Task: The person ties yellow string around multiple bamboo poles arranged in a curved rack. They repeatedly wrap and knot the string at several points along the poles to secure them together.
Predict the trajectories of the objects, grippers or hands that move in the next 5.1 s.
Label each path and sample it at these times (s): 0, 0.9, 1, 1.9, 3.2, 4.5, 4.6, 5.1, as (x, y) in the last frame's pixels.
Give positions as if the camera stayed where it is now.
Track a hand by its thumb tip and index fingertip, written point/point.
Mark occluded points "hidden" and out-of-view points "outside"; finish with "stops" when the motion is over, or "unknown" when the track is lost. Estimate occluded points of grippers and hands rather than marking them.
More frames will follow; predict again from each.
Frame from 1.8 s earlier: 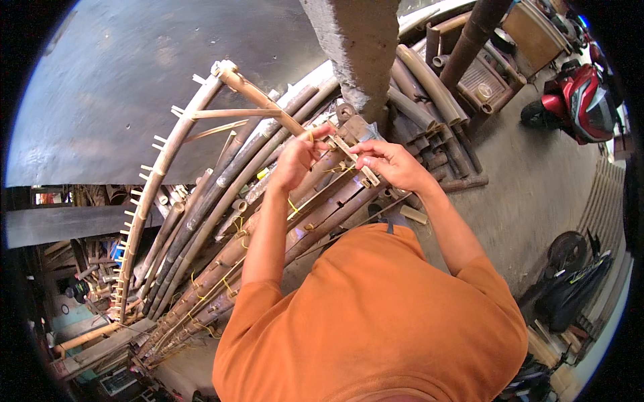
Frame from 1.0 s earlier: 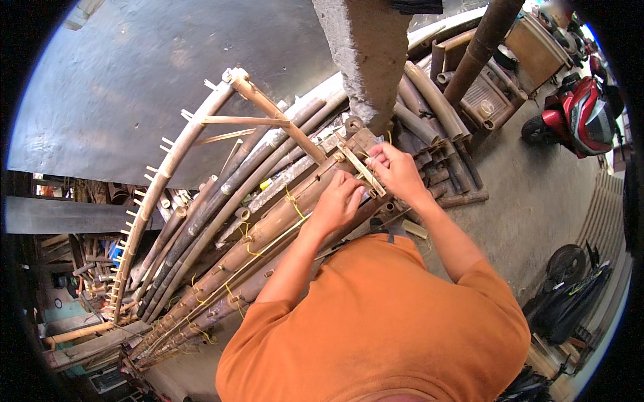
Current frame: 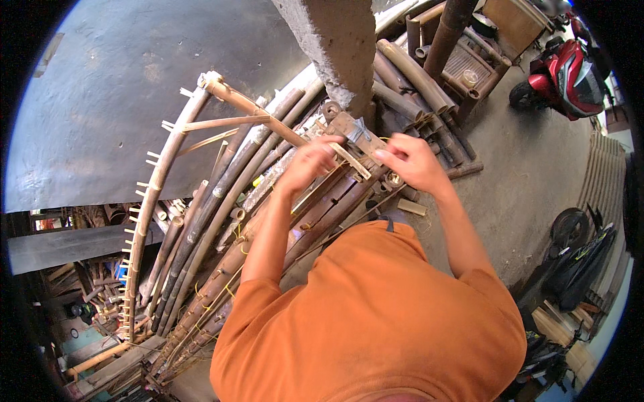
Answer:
yellow string: (354, 147) (334, 132) (333, 156) (333, 171) (337, 169) (327, 167) (321, 152) (323, 153)
left hand: (328, 146)/(338, 149) (336, 159)/(343, 167) (337, 168)/(332, 166) (326, 167)/(331, 170) (336, 169)/(334, 165) (319, 160)/(323, 165) (315, 158)/(318, 161) (322, 191)/(317, 190)
right hand: (380, 153)/(395, 160) (336, 141)/(334, 145) (339, 158)/(342, 156) (342, 166)/(344, 165) (341, 164)/(344, 162) (341, 166)/(342, 162) (338, 164)/(339, 160) (306, 133)/(309, 130)

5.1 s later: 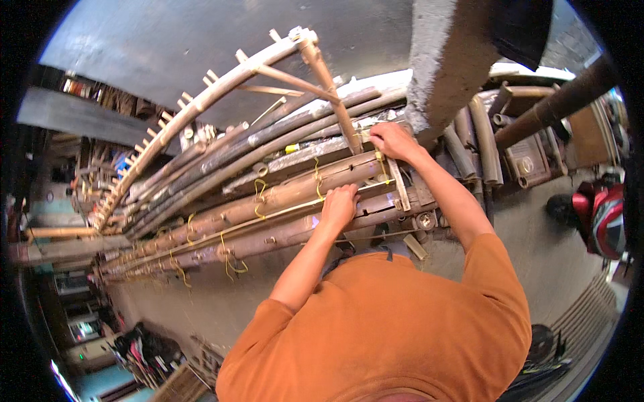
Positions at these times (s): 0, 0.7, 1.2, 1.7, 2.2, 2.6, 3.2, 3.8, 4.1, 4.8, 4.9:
left hand: (357, 196)/(353, 193) (289, 243)/(288, 234) (215, 301)/(216, 297) (184, 300)/(186, 297) (157, 261)/(154, 254) (170, 254)/(169, 250) (155, 232)/(161, 234) (159, 249)/(162, 244) (162, 257)/(163, 251) (159, 251)/(163, 250) (160, 251)/(164, 250)
right hand: (372, 138)/(375, 136) (370, 141)/(367, 137) (189, 249)/(191, 246) (168, 273)/(169, 267) (169, 266)/(171, 264) (140, 268)/(144, 264) (145, 256)/(152, 257) (157, 269)/(156, 265) (165, 261)/(165, 258) stops

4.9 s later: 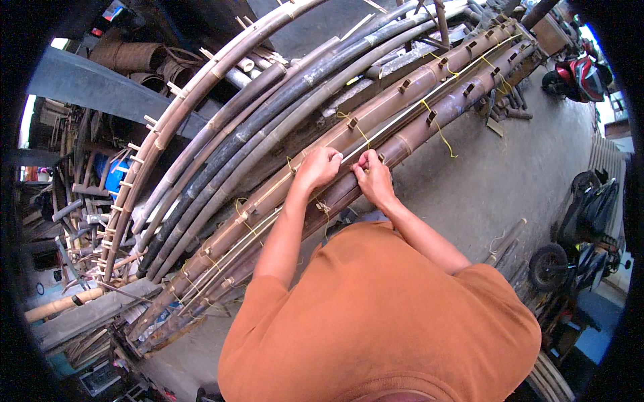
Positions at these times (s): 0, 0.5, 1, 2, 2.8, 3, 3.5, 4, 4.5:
yellow string: (358, 129) (358, 129) (351, 127) (363, 130) (328, 148) (327, 135) (343, 108) (357, 130) (366, 136)
left hand: (341, 155)/(336, 160) (341, 148)/(341, 155) (349, 142)/(343, 149) (365, 155)/(360, 151) (362, 145)/(361, 146) (366, 147)/(365, 146) (366, 144)/(365, 145) (363, 132)/(364, 135) (369, 143)/(367, 142)
right hand: (355, 166)/(362, 162) (349, 178)/(355, 166) (356, 150)/(358, 143) (355, 109)/(361, 125) (350, 111)/(343, 112) (354, 83)/(362, 98) (360, 75)/(371, 70) (374, 135)/(372, 132) (375, 134)/(377, 133)

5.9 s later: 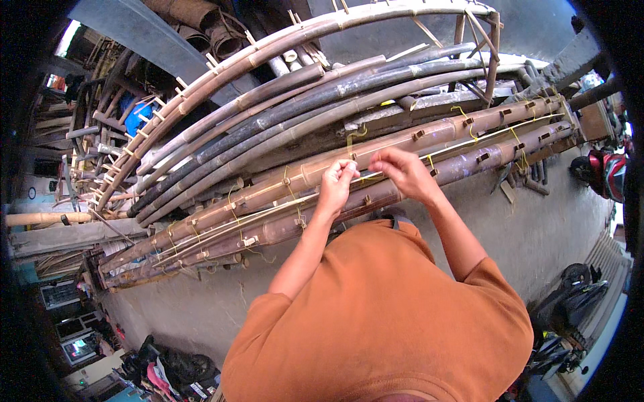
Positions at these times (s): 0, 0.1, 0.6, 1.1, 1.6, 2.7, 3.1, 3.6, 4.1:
yellow string: (352, 149) (380, 155) (363, 170) (364, 178) (371, 139) (359, 175) (358, 172) (362, 164) (358, 163)
left hand: (356, 167)/(360, 169) (362, 172)/(364, 172) (370, 188)/(369, 172) (309, 141)/(312, 153) (369, 164)/(372, 176) (354, 183)/(353, 179) (345, 167)/(349, 173) (342, 144)/(352, 154) (355, 187)/(355, 179)
right hand: (376, 168)/(371, 162) (374, 178)/(371, 173) (373, 178)/(375, 182) (396, 193)/(407, 204) (420, 143)/(409, 139) (363, 178)/(364, 174) (363, 183)/(365, 180) (372, 169)/(369, 166) (361, 179)/(363, 177)

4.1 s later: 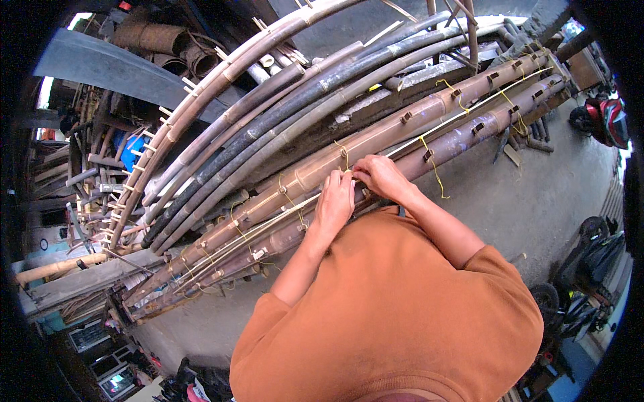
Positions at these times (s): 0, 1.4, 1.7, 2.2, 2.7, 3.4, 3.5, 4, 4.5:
yellow string: (297, 213) (297, 213) (297, 213) (297, 213) (297, 213) (297, 213) (297, 213) (244, 246) (233, 240)
left hand: (352, 182)/(351, 174) (342, 165)/(346, 169) (339, 163)/(342, 170) (332, 151)/(336, 161) (343, 114)/(341, 128) (287, 146)/(274, 144) (272, 183)/(265, 176) (307, 204)/(301, 198) (298, 202)/(298, 203)
right hand: (357, 174)/(358, 171) (356, 177)/(359, 171) (357, 175)/(359, 172) (357, 175)/(360, 173) (356, 178)/(356, 170) (341, 195)/(346, 186) (318, 233)/(325, 222) (290, 233)/(293, 229) (263, 172)/(274, 180)

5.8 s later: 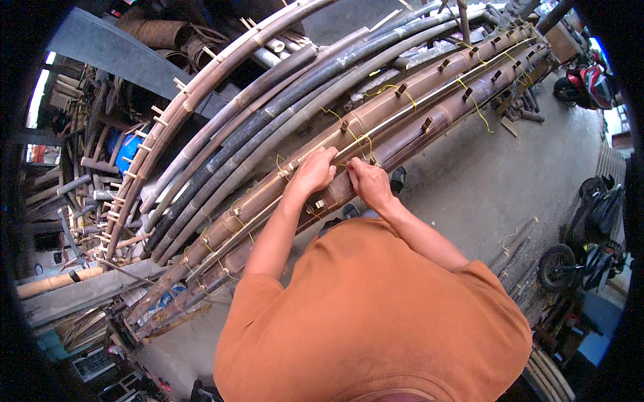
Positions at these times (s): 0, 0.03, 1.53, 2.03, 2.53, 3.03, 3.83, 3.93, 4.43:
yellow string: (347, 161) (345, 162) (345, 141) (373, 142) (352, 121) (325, 134) (359, 138) (358, 135) (352, 107)
left hand: (336, 168)/(334, 156) (336, 167)/(333, 156) (339, 141)/(336, 143) (358, 154)/(352, 149) (357, 154)/(350, 152) (354, 147)/(353, 148) (362, 142)/(360, 141) stops
right hand: (351, 170)/(354, 168) (351, 171)/(354, 169) (364, 125)/(361, 125) (416, 160)/(424, 153) (362, 88)/(377, 110) (321, 114)/(294, 109) (346, 99)/(351, 107) (347, 97)/(351, 104) (388, 104)/(395, 98)

